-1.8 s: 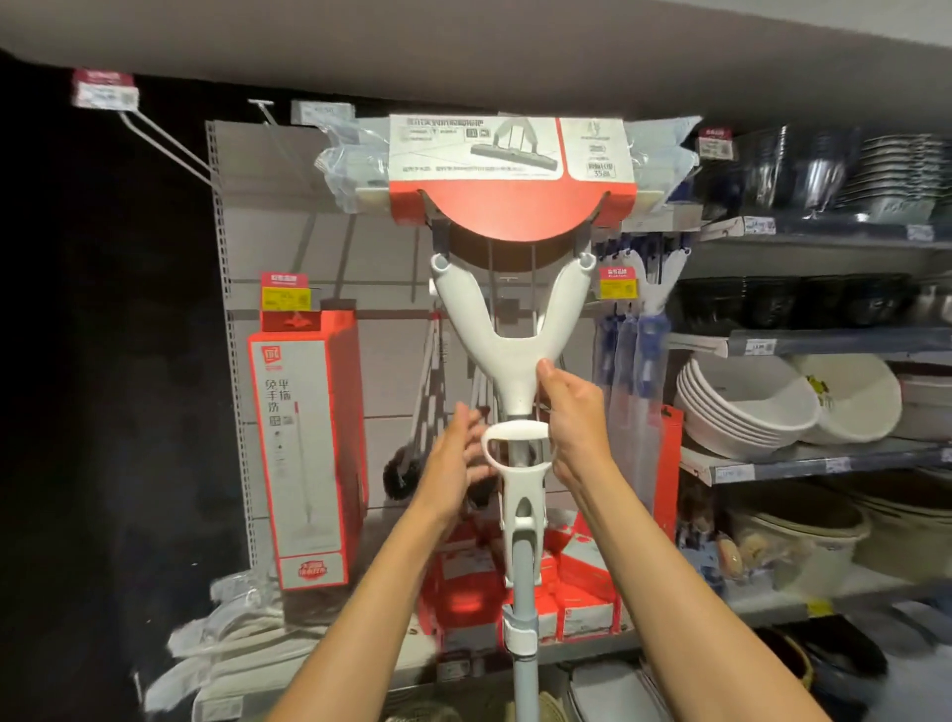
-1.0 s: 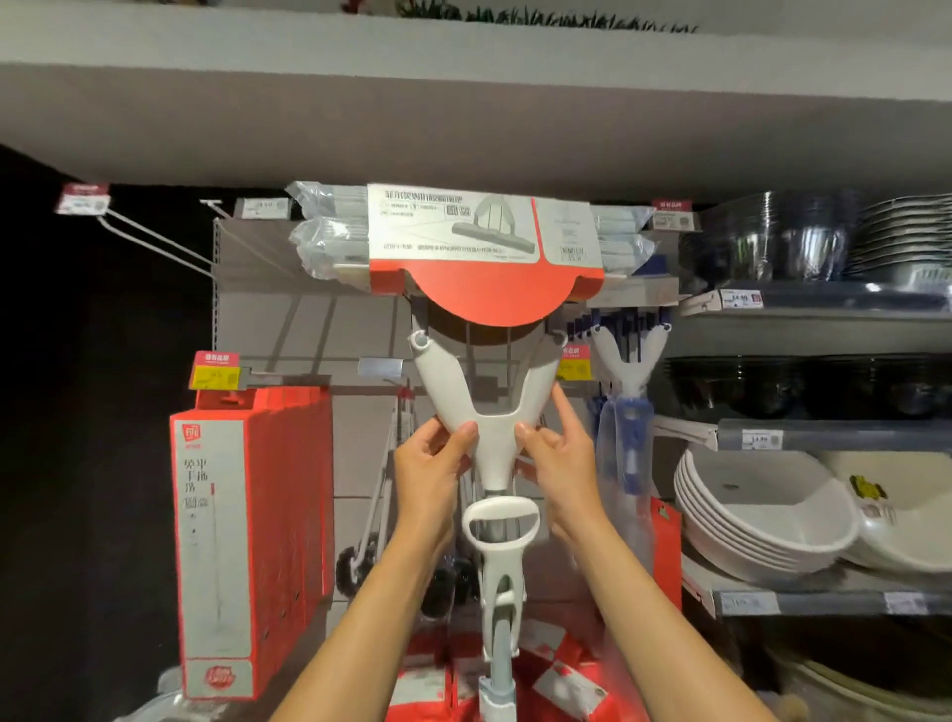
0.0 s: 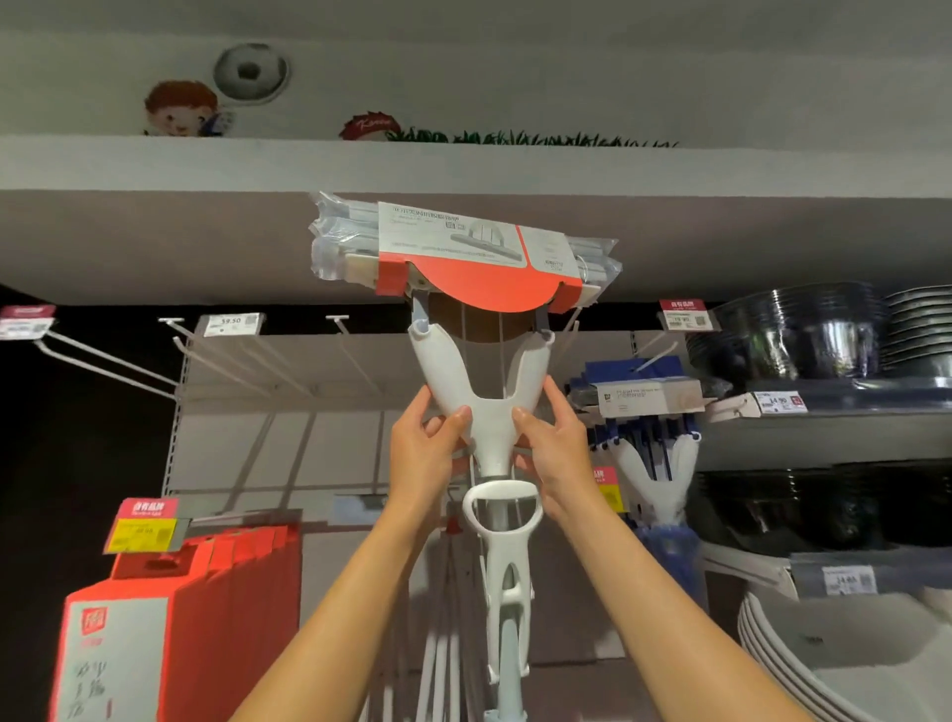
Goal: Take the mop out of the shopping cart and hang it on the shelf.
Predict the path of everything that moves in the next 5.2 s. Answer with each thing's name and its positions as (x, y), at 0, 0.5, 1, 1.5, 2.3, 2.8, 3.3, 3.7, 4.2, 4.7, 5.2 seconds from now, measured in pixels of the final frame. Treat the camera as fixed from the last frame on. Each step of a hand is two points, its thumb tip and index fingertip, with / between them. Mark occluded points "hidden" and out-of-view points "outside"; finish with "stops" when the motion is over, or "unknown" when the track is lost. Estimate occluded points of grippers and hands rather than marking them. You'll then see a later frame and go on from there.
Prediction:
sponge mop with Y-shaped white neck: (500, 499) (509, 451) (532, 434) (546, 429) (514, 443) (506, 464) (507, 478) (507, 486) stops
left hand: (465, 409)/(456, 378) (482, 381)/(461, 348) (506, 370)/(480, 341) (524, 364)/(498, 340) (491, 379)/(488, 374) (482, 411)/(486, 404) (487, 432)/(506, 442) (490, 455)/(506, 465) (486, 454)/(502, 464) (489, 462)/(500, 472) (483, 468)/(501, 476)
right hand: (513, 410)/(538, 373) (515, 386)/(531, 357) (524, 380)/(526, 361) (536, 380)/(533, 365) (520, 388)/(534, 369) (513, 410)/(530, 389) (519, 425)/(512, 424) (520, 457)/(508, 456) (513, 456)/(504, 458) (513, 463)/(504, 466) (517, 469)/(505, 474)

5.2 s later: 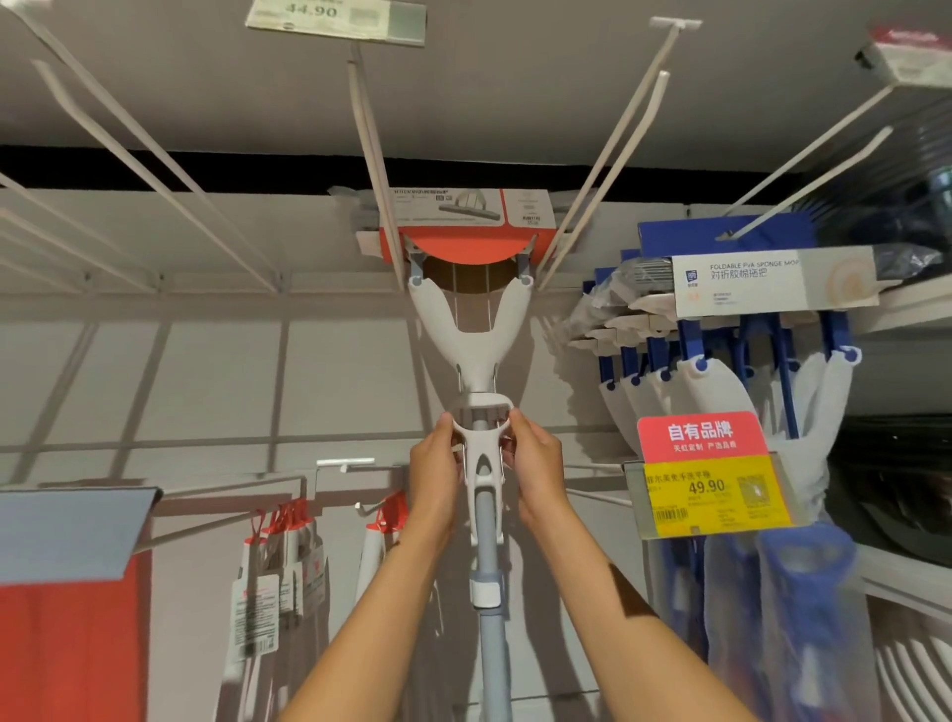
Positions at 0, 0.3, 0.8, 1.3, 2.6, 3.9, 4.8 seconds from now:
sponge mop with Y-shaped white neck: (482, 454) (491, 479) (511, 533) (511, 533) (511, 533) hidden hidden
left hand: (447, 417)/(480, 431) (447, 437)/(484, 445) (465, 581)/(468, 591) (466, 632)/(517, 646) (451, 625)/(475, 622) unknown
right hand: (510, 418)/(488, 427) (515, 443)/(494, 442) (531, 592)/(513, 597) (521, 682)/(515, 650) (509, 642)/(499, 632) unknown

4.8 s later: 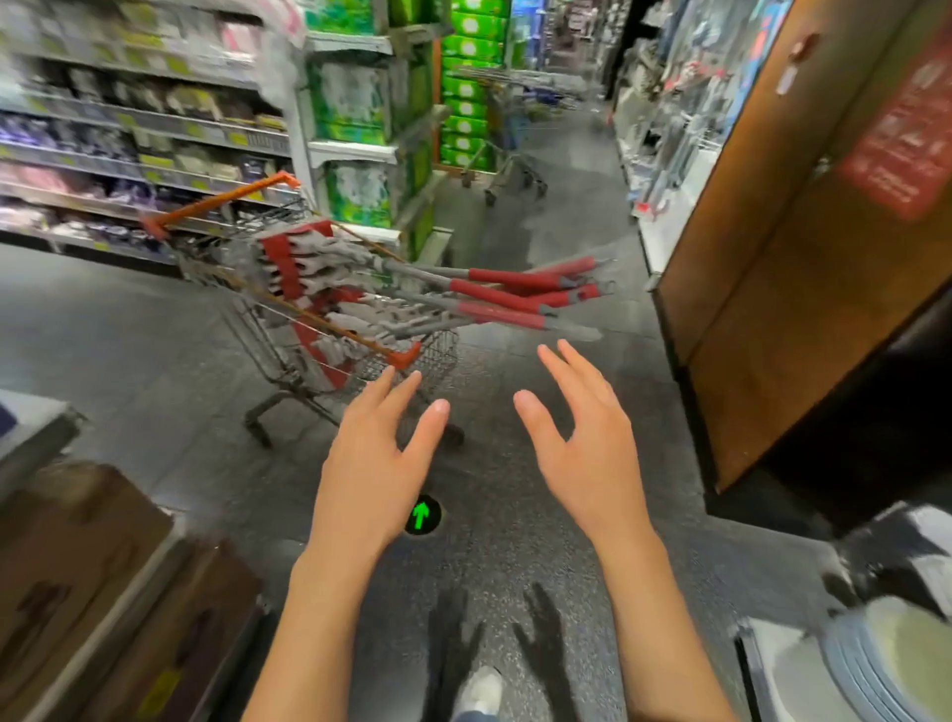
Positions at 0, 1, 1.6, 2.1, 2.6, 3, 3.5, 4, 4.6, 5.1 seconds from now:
sponge mop with rounded white neck and large label: (394, 268) (394, 268) (394, 268) (380, 262) (373, 272) (369, 255) (369, 225) (386, 197) (454, 218) (554, 300)
left hand: (442, 402)/(422, 359) (353, 215)/(352, 226) (355, 231)/(363, 248) (359, 247)/(364, 257) (352, 249)/(361, 253) (351, 238)/(358, 238) (349, 204)/(356, 204) (359, 171)/(368, 170) (423, 173)/(439, 181) (531, 247)/(549, 246)
right hand: (517, 391)/(534, 338) (373, 209)/(385, 198) (380, 216)/(394, 221) (387, 243)/(391, 250) (379, 257)/(382, 265) (372, 238)/(379, 250) (371, 206)/(381, 222) (381, 176)/(397, 201) (451, 215)/(454, 211) (541, 333)/(553, 319)

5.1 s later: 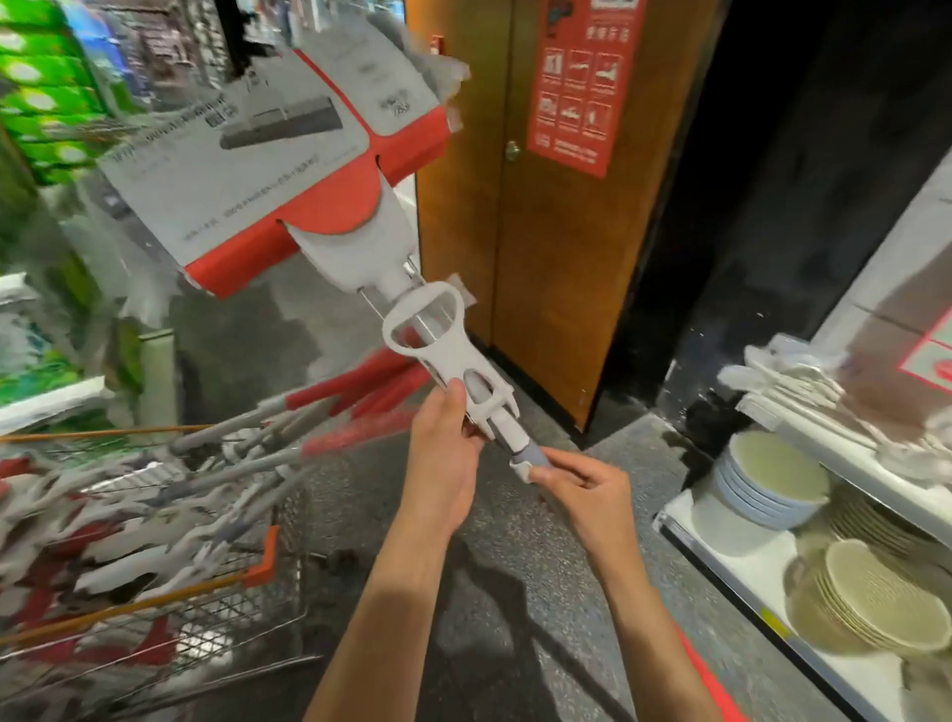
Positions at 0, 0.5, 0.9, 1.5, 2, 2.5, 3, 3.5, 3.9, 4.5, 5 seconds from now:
sponge mop with rounded white neck and large label: (491, 414) (716, 472) (855, 488) outside outside outside hidden hidden hidden hidden hidden
left hand: (459, 382)/(486, 372) (708, 448)/(721, 423) (858, 483)/(847, 451) outside outside outside unknown
right hand: (530, 475)/(534, 451) (786, 533)/(745, 528) outside/(911, 386) outside outside outside unknown

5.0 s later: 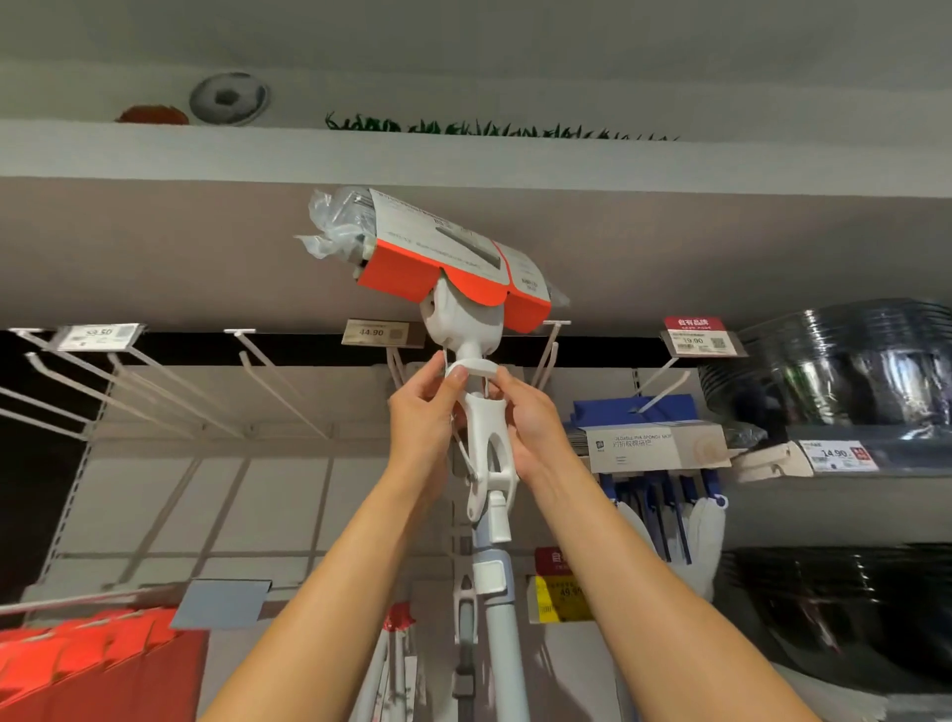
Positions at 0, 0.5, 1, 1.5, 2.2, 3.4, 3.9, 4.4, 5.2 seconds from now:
sponge mop with rounded white neck and large label: (488, 454) (477, 471) (457, 487) (459, 499) (458, 510) (477, 508) (475, 515) (469, 519) (473, 585)
left hand: (461, 371)/(444, 352) (459, 393)/(459, 380) (435, 425)/(443, 437) (437, 451)/(444, 442) (437, 455)/(446, 448) (460, 458)/(464, 459) (455, 452)/(463, 463) (457, 441)/(455, 453) outside/(242, 643)
right hand: (495, 379)/(478, 381) (488, 397)/(475, 402) (464, 423)/(457, 421) (465, 441)/(457, 440) (465, 448)/(460, 445) (486, 456)/(479, 453) (489, 462)/(473, 471) (483, 467)/(483, 452) (357, 675)/(350, 608)

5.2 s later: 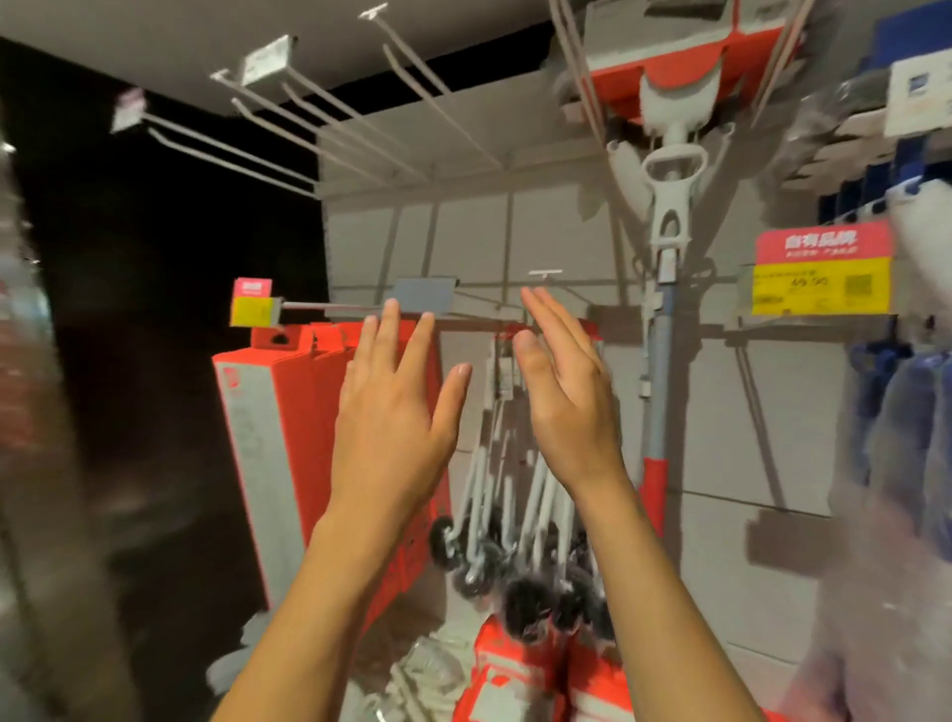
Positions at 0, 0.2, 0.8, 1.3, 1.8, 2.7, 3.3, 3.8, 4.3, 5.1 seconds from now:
left hand: (462, 364)/(427, 311) (326, 436)/(294, 368) unknown
right hand: (521, 330)/(517, 288) (376, 407)/(398, 343) unknown

